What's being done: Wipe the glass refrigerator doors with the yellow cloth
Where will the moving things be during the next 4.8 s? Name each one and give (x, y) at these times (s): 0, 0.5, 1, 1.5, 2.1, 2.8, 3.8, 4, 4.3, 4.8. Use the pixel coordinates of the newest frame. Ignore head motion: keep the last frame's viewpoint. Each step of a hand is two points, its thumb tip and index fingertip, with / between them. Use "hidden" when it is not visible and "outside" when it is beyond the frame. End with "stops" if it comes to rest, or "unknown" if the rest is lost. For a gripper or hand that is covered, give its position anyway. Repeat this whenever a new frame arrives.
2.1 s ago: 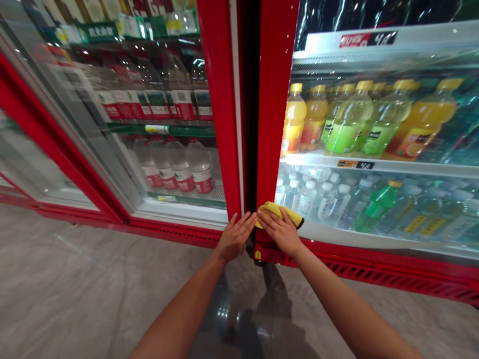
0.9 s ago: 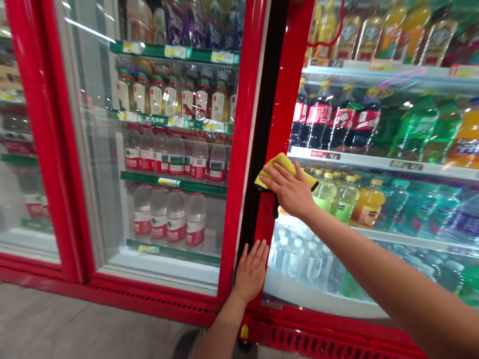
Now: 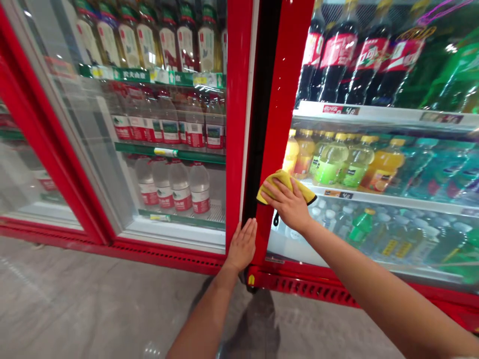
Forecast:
yellow cloth with black trim: (285, 189) (280, 226) (275, 258) (296, 221) (293, 222) (318, 233) (382, 244) (353, 235) (357, 240) (376, 244)
left hand: (252, 240)/(257, 222) (246, 243)/(255, 225) (246, 245)/(258, 228) (254, 240)/(265, 224) (256, 235)/(265, 219) (271, 231)/(286, 218) (304, 244)/(323, 233) (312, 240)/(330, 227) (320, 239)/(338, 224) (327, 242)/(342, 226)
right hand: (273, 202)/(260, 194) (269, 239)/(257, 229) (266, 270)/(255, 268) (287, 227)/(275, 217) (284, 231)/(274, 219) (307, 239)/(294, 229) (372, 253)/(357, 236) (346, 244)/(331, 234) (347, 245)/(334, 233) (371, 252)/(352, 239)

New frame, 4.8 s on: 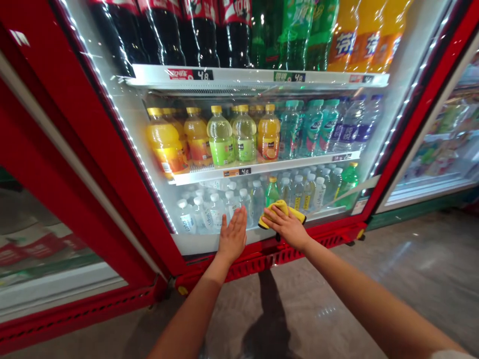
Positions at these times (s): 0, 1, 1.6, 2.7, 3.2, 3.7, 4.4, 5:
yellow cloth with black trim: (281, 214) (294, 189) (306, 200) (332, 187) (368, 180) (362, 182) (370, 183) (380, 179)
left hand: (242, 230)/(248, 211) (267, 231)/(257, 214) (273, 229)/(271, 210) (303, 223)/(317, 207) (324, 209)/(340, 194) (329, 202)/(343, 184) (330, 201)/(347, 183) (351, 194)/(365, 181)
right hand: (279, 223)/(263, 217) (285, 199)/(282, 187) (302, 210)/(295, 204) (331, 199)/(324, 189) (361, 188)/(358, 178) (361, 185)/(361, 175) (365, 187)/(363, 177) (375, 184)/(374, 174)

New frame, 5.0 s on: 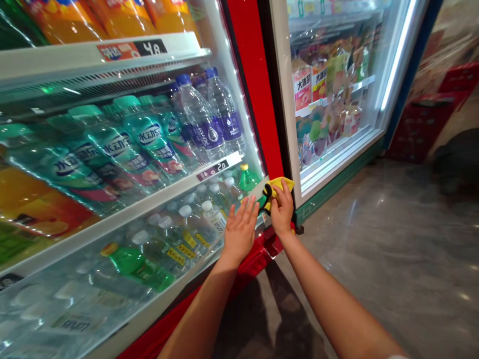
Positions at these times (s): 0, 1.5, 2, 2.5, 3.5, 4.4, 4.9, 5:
yellow cloth with black trim: (279, 191) (258, 184) (245, 200) (242, 191) (219, 207) (190, 234) (165, 257) (168, 258)
left hand: (251, 226)/(260, 204) (216, 230)/(230, 204) (197, 240)/(214, 213) (188, 247)/(203, 219) (152, 268)/(163, 230) (128, 301)/(109, 274) (104, 322)/(80, 295) (94, 332)/(70, 303)
right hand: (276, 199)/(271, 187) (259, 190)/(253, 174) (246, 205)/(236, 194) (241, 195)/(233, 185) (228, 225)/(196, 211) (199, 250)/(157, 244) (167, 272)/(125, 274) (168, 272)/(133, 278)

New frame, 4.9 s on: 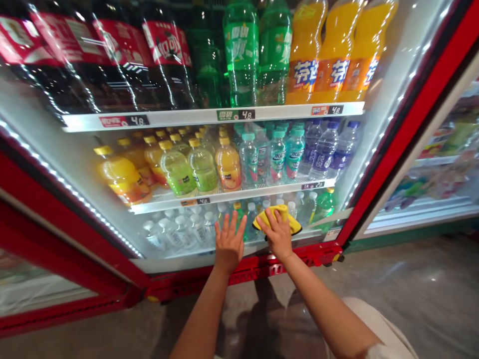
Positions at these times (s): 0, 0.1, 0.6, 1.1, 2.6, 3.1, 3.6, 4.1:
yellow cloth with black trim: (276, 220) (279, 222) (263, 222) (250, 219) (197, 231) (159, 239) (139, 248) (118, 250)
left hand: (241, 237)/(246, 219) (236, 239)/(241, 220) (214, 244)/(212, 225) (209, 247)/(199, 226) (150, 282)/(144, 251) (133, 285)/(126, 258) (117, 299)/(120, 269) (107, 301)/(100, 275)
right hand: (271, 229)/(257, 219) (274, 230)/(260, 223) (258, 227)/(245, 224) (242, 226)/(226, 221) (186, 245)/(169, 246) (156, 250)/(135, 247) (130, 263)/(110, 262) (106, 265)/(86, 267)

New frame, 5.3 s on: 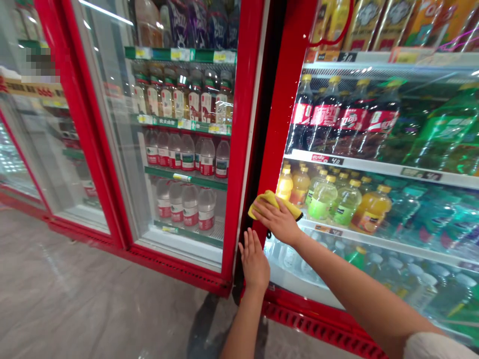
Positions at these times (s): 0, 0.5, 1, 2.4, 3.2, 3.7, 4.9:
yellow cloth with black trim: (274, 207) (288, 206) (284, 234) (338, 246) (394, 256) (409, 265) outside
left hand: (255, 253)/(254, 230) (256, 255)/(257, 231) (256, 254)/(252, 233) (303, 249)/(300, 233) (335, 257)/(339, 239) (344, 261)/(354, 246) (412, 279)/(451, 272)
right hand: (263, 218)/(250, 210) (277, 216)/(266, 204) (275, 241)/(264, 236) (331, 253)/(318, 243) (379, 264)/(380, 245) (396, 275)/(391, 254) outside

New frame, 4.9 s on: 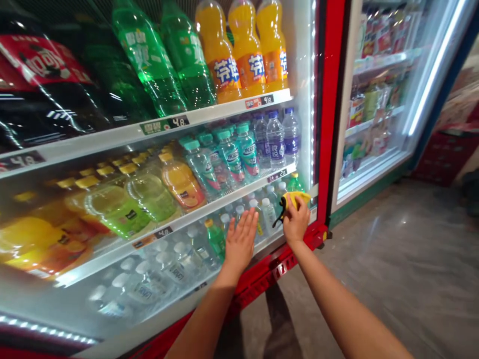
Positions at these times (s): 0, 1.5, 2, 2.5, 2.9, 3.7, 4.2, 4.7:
yellow cloth with black trim: (296, 202) (314, 170) (323, 161) (314, 169) (305, 175) (284, 181) (265, 194) (252, 210)
left hand: (248, 238)/(258, 215) (282, 209)/(295, 191) (288, 198)/(299, 182) (283, 200)/(293, 181) (280, 202)/(290, 182) (255, 217)/(261, 194) (230, 232)/(230, 209) (207, 251)/(204, 227)
right hand: (288, 214)/(282, 195) (308, 177)/(311, 159) (317, 169)/(320, 152) (306, 176)/(306, 159) (297, 185)/(294, 169) (280, 192)/(273, 176) (260, 206)/(247, 195) (247, 220)/(230, 214)

